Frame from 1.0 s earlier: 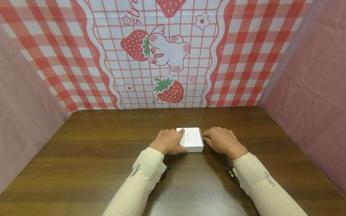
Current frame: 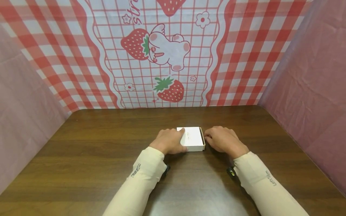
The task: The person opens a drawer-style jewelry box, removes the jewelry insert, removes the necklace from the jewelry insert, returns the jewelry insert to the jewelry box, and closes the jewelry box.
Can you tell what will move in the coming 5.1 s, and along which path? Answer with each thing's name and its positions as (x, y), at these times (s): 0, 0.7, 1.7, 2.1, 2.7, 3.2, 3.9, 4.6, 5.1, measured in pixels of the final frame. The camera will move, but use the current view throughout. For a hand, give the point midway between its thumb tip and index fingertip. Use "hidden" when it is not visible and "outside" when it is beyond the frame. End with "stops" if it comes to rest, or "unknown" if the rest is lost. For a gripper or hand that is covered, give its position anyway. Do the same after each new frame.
right hand: (209, 139) (211, 139) (212, 139) (213, 139) (212, 139) (213, 139) (215, 139) stops

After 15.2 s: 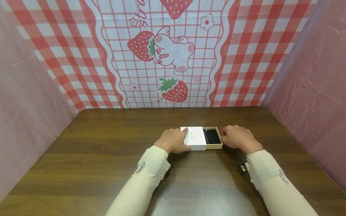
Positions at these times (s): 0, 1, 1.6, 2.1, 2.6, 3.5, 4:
right hand: (226, 139) (226, 138) (228, 138) (230, 138) (230, 138) (232, 139) (233, 139)

